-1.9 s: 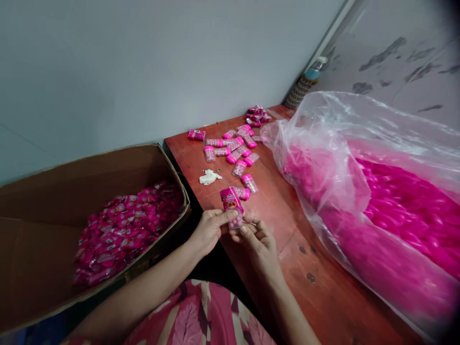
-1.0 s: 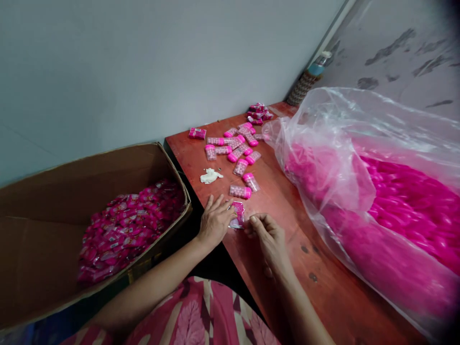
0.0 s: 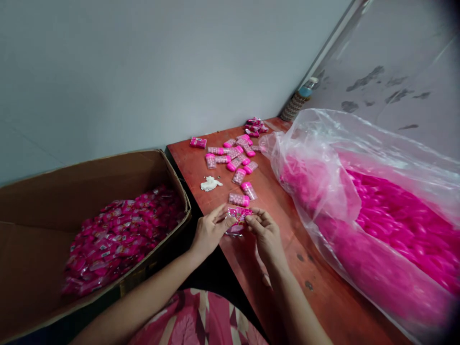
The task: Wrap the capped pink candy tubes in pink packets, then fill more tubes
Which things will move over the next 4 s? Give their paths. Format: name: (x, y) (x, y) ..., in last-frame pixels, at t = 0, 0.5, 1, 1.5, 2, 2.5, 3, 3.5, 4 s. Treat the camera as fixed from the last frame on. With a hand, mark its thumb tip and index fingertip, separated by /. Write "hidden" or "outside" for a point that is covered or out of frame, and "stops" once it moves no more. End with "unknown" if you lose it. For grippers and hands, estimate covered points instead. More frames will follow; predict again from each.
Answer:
pink-capped candy tube: (239, 200) (234, 195) (239, 193) (241, 194) (232, 219) (227, 223) (230, 224) (228, 219) (174, 192)
pink printed packet: (236, 218) (224, 214) (228, 216) (219, 215) (213, 205) (219, 202) (227, 202) (222, 204) (172, 191)
left hand: (235, 221)/(234, 208) (220, 208)/(221, 213) (228, 212)/(229, 215) (223, 212)/(221, 216) (213, 203)/(212, 203) (221, 203)/(222, 208) (232, 211)/(229, 221) (227, 214)/(229, 226) (191, 203)/(198, 198)
right hand: (246, 216)/(249, 211) (233, 196)/(229, 191) (240, 214)/(239, 207) (235, 197)/(245, 196) (238, 223)/(232, 235) (231, 226)/(225, 234) (234, 225)/(225, 232) (235, 228)/(227, 226) (243, 219)/(240, 222)

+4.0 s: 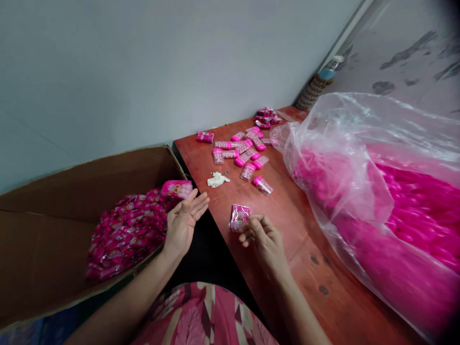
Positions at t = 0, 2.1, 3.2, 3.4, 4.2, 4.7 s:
pink-capped candy tube: (262, 184) (249, 219) (240, 218) (239, 211) hidden hidden
pink printed packet: (240, 218) (235, 198) (235, 202) (238, 207) hidden hidden
left hand: (195, 201)/(203, 196) (234, 197)/(234, 200) (242, 210)/(242, 220) (246, 219)/(246, 228) (243, 218)/(248, 211) (244, 217)/(242, 205)
right hand: (250, 219)/(248, 221) (244, 225)/(243, 225) (246, 229)/(244, 221) (244, 224)/(247, 221) (262, 221)/(259, 227) (253, 211)/(258, 203)

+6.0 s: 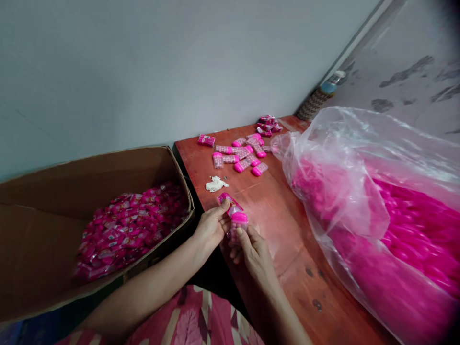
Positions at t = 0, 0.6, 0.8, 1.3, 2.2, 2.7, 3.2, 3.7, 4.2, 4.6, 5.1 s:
pink-capped candy tube: (239, 226) (239, 225) (240, 223) (241, 215) hidden hidden hidden hidden hidden hidden hidden
pink-capped candy tube: (259, 170) (259, 170) (259, 170) (259, 170) (259, 170) (259, 170) (259, 170) (257, 172) (244, 214) stops
pink printed packet: (230, 205) (233, 203) (234, 202) (239, 208) hidden hidden hidden hidden hidden hidden hidden
pink printed packet: (236, 225) (236, 225) (236, 225) (236, 225) (236, 225) (239, 225) (235, 216) (222, 204) (223, 196) (229, 197) (231, 196)
left hand: (229, 201)/(228, 203) (234, 202)/(234, 206) (239, 206)/(236, 210) (247, 219)/(243, 228) (235, 225)/(234, 206) (239, 225)/(246, 220) (239, 214)/(233, 225) (224, 199)/(223, 203) (222, 192)/(222, 195) (231, 194)/(231, 200) (240, 203)/(237, 210)
right hand: (238, 229)/(234, 235) (238, 227)/(234, 232) (238, 226)/(235, 232) (240, 227)/(236, 233) (260, 221)/(258, 227) (248, 224)/(252, 219) (246, 202)/(246, 202) (260, 177)/(259, 173) (243, 217)/(243, 221) (239, 220)/(239, 221) (236, 221)/(237, 222)

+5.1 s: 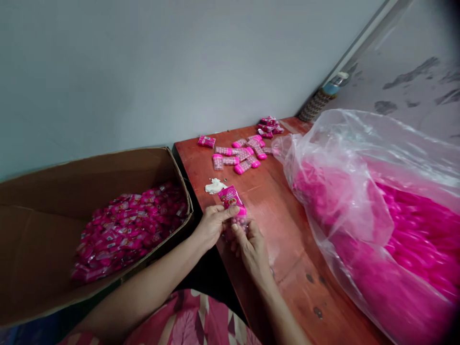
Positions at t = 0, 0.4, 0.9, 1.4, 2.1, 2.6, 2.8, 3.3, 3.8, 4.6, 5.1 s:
pink-capped candy tube: (243, 167) (243, 167) (243, 167) (243, 167) (243, 167) (243, 167) (243, 167) (243, 173) (238, 217) (237, 219) (238, 213)
pink printed packet: (231, 199) (233, 201) (235, 203) (233, 209) hidden hidden hidden hidden hidden hidden hidden
pink printed packet: (235, 231) (235, 231) (235, 231) (235, 231) (235, 231) (243, 217) (234, 218) (217, 205) (218, 200) (230, 199) (236, 204)
left hand: (239, 208)/(237, 215) (242, 209)/(238, 217) (244, 212)/(244, 222) (244, 219)/(242, 229) (239, 229)/(242, 222) (242, 221)/(243, 213) (238, 214)/(237, 221) (220, 200)/(220, 205) (217, 194)/(218, 197) (236, 207)/(233, 217) (242, 214)/(241, 226)
right hand: (235, 225)/(236, 227) (235, 226)/(237, 230) (236, 224)/(235, 230) (241, 225)/(243, 222) (261, 226)/(258, 231) (250, 216)/(255, 207) (243, 200)/(243, 199) (245, 177)/(245, 172) (239, 221)/(238, 222) (233, 224)/(233, 225) (239, 223)/(237, 231)

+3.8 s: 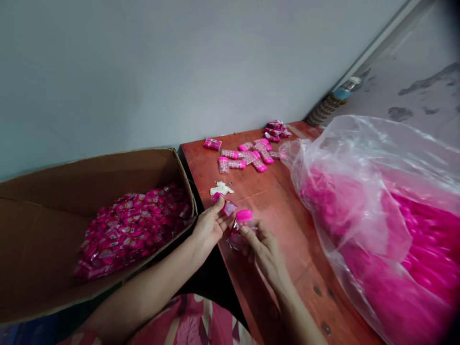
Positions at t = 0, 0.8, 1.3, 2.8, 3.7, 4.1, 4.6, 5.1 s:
pink-capped candy tube: (237, 164) (237, 164) (237, 164) (237, 164) (237, 164) (236, 178) (234, 184) (251, 207)
pink printed packet: (224, 204) (237, 205) (243, 209) hidden hidden hidden hidden hidden
pink printed packet: (236, 239) (236, 239) (236, 239) (236, 239) (229, 213) (215, 201) (211, 200) (214, 197)
left hand: (224, 199)/(224, 201) (244, 213)/(240, 223) (250, 221)/(248, 233) (243, 235)/(248, 233) (231, 210)/(230, 221) (217, 201)/(216, 205) (212, 201)/(211, 201) (214, 195)/(213, 196)
right hand: (246, 228)/(244, 229) (239, 230)/(239, 231) (246, 229)/(243, 238) (261, 236)/(261, 235) (246, 167)/(245, 169) (246, 177)/(237, 178) (237, 181)/(225, 177) (249, 212)/(250, 216)

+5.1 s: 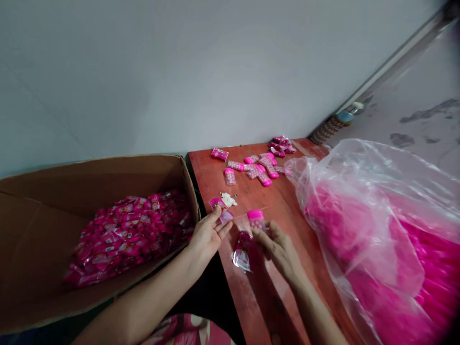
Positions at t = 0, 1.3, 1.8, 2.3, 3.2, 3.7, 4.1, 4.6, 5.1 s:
pink-capped candy tube: (257, 222) (243, 235) (245, 236) (248, 238) (249, 249) (245, 254) (251, 262) (253, 265) (245, 258)
pink printed packet: (221, 210) (239, 216) (243, 217) (243, 221) (248, 230) (243, 230) (251, 235) (253, 236) (251, 240)
left hand: (221, 207)/(219, 208) (248, 225)/(242, 235) (252, 231)/(248, 239) (252, 234)/(250, 243) (254, 243)/(254, 255) (246, 237)/(247, 248) (253, 243)/(254, 255) (255, 246)/(254, 258) (258, 258)/(254, 260)
right hand: (255, 228)/(256, 231) (243, 243)/(241, 248) (246, 246)/(244, 247) (247, 246)/(245, 247) (250, 252)/(246, 264) (260, 257)/(255, 245) (264, 262)/(256, 253) (264, 263)/(258, 255) (258, 264)/(251, 265)

